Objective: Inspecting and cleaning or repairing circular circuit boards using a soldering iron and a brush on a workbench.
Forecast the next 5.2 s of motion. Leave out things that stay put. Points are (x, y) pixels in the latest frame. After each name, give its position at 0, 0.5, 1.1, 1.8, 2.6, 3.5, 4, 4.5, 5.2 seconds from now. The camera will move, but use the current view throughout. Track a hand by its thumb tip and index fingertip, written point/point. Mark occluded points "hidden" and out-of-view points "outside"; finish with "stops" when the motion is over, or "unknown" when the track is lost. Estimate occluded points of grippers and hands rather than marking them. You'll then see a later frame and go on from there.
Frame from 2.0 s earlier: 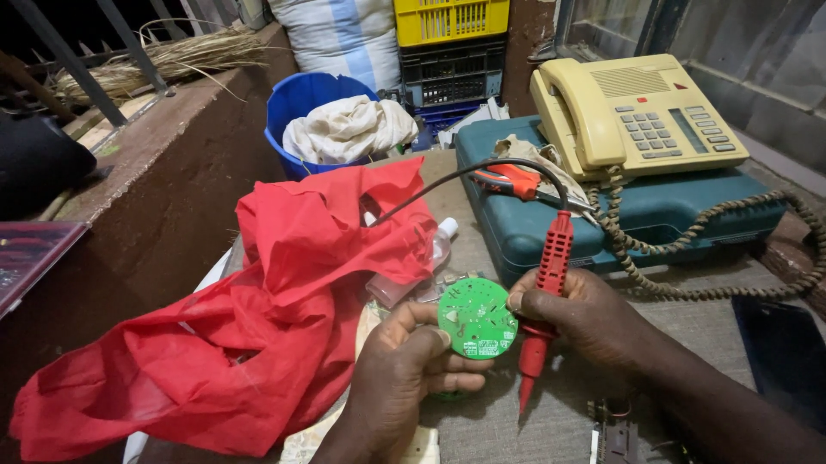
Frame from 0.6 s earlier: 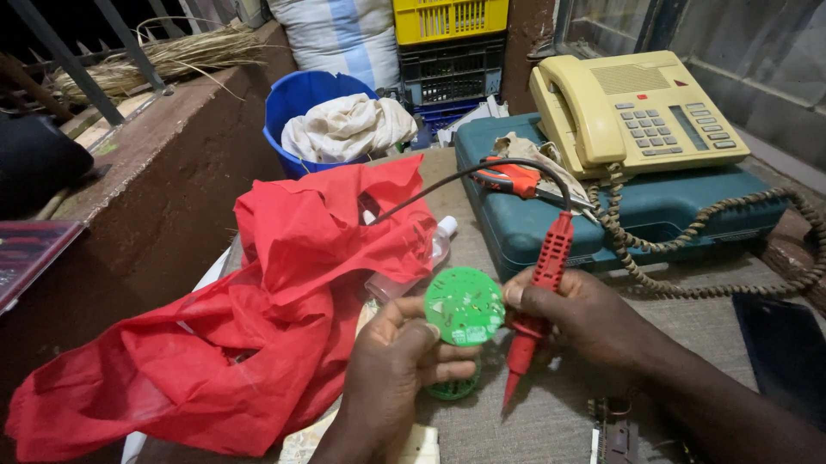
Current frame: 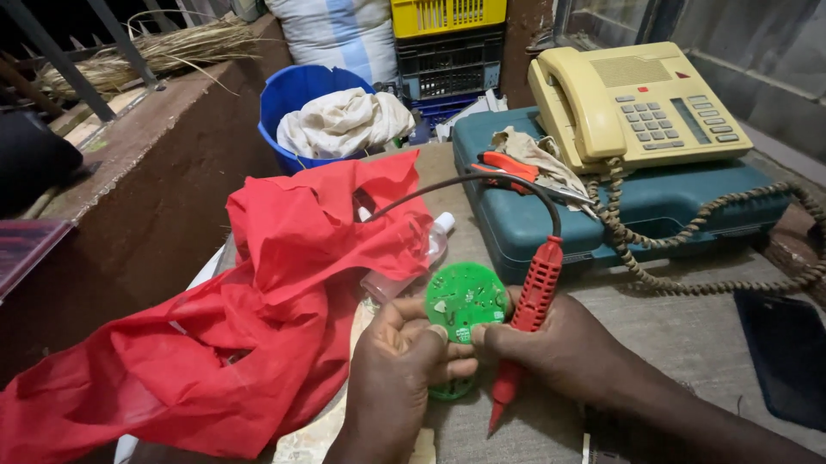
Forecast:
red soldering iron: (525, 325) (532, 325) (534, 324) (534, 324) (536, 323) (539, 322) (539, 323) (538, 323) (551, 300)
right hand: (475, 333)/(467, 330) (487, 335)/(482, 334) (488, 335)/(487, 334) (488, 334)/(488, 333) (489, 332)/(485, 332) (492, 334)/(489, 331) (491, 332)/(487, 328) (488, 331)/(496, 331) (508, 291)/(507, 300)

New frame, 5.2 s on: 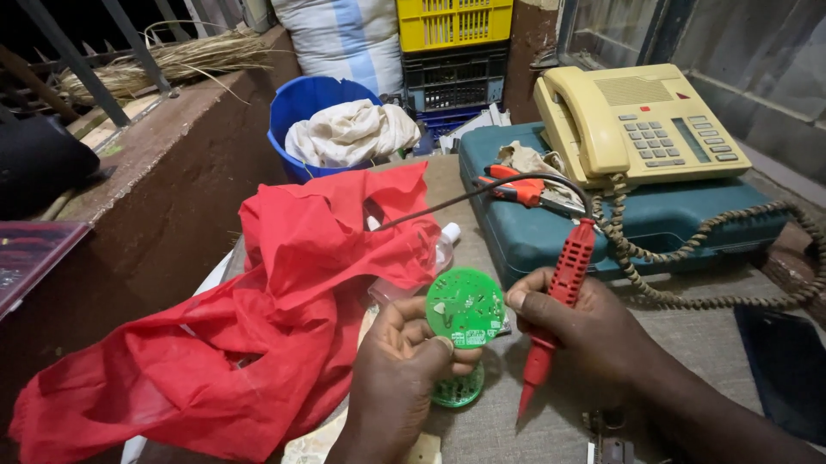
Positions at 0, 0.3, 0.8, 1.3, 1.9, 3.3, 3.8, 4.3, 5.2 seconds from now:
red soldering iron: (555, 311) (553, 313) (586, 296) (561, 256) (550, 250) (544, 255) (547, 252) stops
round green circuit board: (465, 308) (467, 311) (467, 309) (474, 317) (497, 336) stops
left hand: (456, 342)/(445, 305) (457, 346)/(446, 307) (455, 346)/(446, 307) (459, 356)/(456, 311) (480, 371)/(477, 331) stops
right hand: (513, 301)/(512, 310) (512, 299)/(512, 313) (583, 239)/(544, 269) (582, 247)/(555, 210) (561, 262)/(546, 216) (546, 272)/(536, 218) (551, 268)/(540, 218) stops

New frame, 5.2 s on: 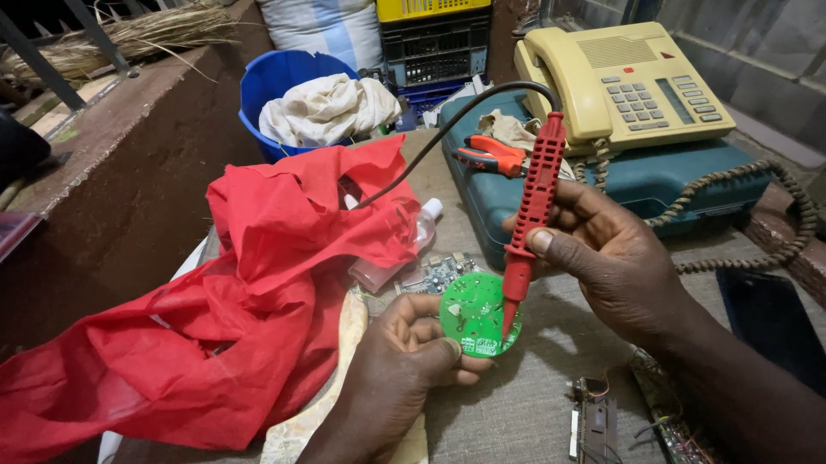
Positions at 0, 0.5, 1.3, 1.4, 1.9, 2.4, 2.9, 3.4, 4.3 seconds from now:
red soldering iron: (530, 220) (530, 220) (569, 230) (585, 236) (549, 268) (559, 256) (560, 253) (559, 253) (550, 265)
round green circuit board: (480, 314) (480, 314) (477, 312) (467, 304) (471, 301) (485, 291) (486, 286) (487, 284) (485, 304)
round green circuit board: (435, 363) (435, 363) (435, 363) (435, 363) (435, 363) (438, 355) (416, 317) (424, 304) (404, 291)
left hand: (462, 350)/(457, 310) (462, 350)/(456, 309) (461, 349)/(455, 307) (454, 342)/(447, 299) (453, 336)/(451, 300) (474, 391)/(441, 321) (398, 298)/(423, 305) (395, 309)/(409, 284) (375, 298)/(382, 280)
right hand: (533, 240)/(523, 189) (532, 239)/(522, 192) (555, 239)/(533, 207) (543, 245)/(531, 226) (504, 276)/(498, 278) (515, 264)/(517, 270) (516, 262)/(513, 268) (519, 258)/(514, 267) (512, 275)/(514, 281)

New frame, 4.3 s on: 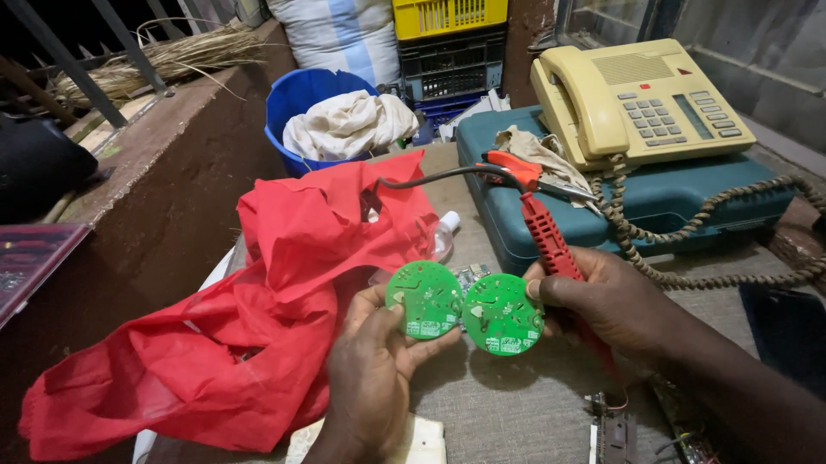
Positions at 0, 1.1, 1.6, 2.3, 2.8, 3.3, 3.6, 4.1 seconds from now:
red soldering iron: (567, 277) (562, 281) (564, 283) (563, 281) (562, 283) (565, 282) (563, 285) (549, 306)
round green circuit board: (502, 314) (500, 317) (501, 318) (500, 318) (501, 321) (509, 324) (511, 331) (501, 351)
round green circuit board: (423, 300) (425, 302) (425, 303) (425, 302) (426, 308) (441, 328) (441, 342) (433, 350)
left hand: (396, 306)/(403, 290) (395, 299)/(406, 289) (396, 297)/(407, 288) (397, 299)/(404, 291) (402, 306)/(408, 294) (424, 322)/(426, 318) (414, 352)/(420, 292) (411, 363)/(419, 305)
right hand: (529, 287)/(531, 293) (526, 290)/(526, 295) (526, 290)/(526, 297) (526, 290)/(527, 295) (526, 293)/(528, 298) (531, 295)/(531, 301) (533, 304)/(535, 305) (516, 321)/(530, 325)

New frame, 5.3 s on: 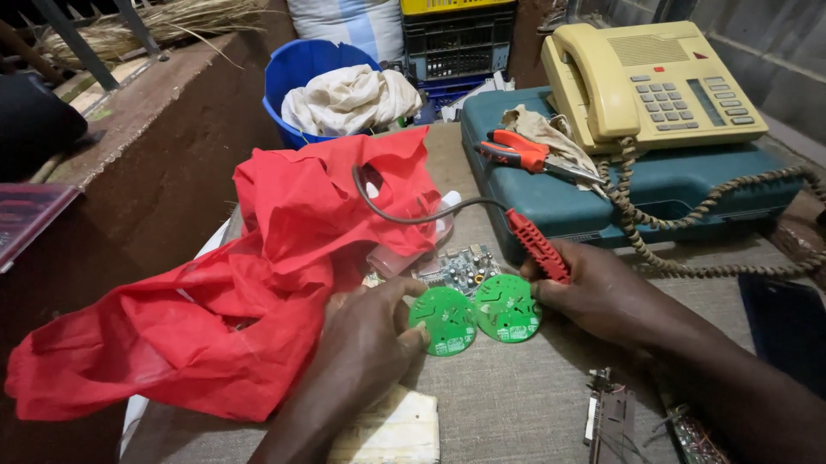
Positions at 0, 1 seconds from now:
red soldering iron: (559, 273) (570, 260)
right hand: (536, 287)/(523, 281) (559, 220)/(548, 271)

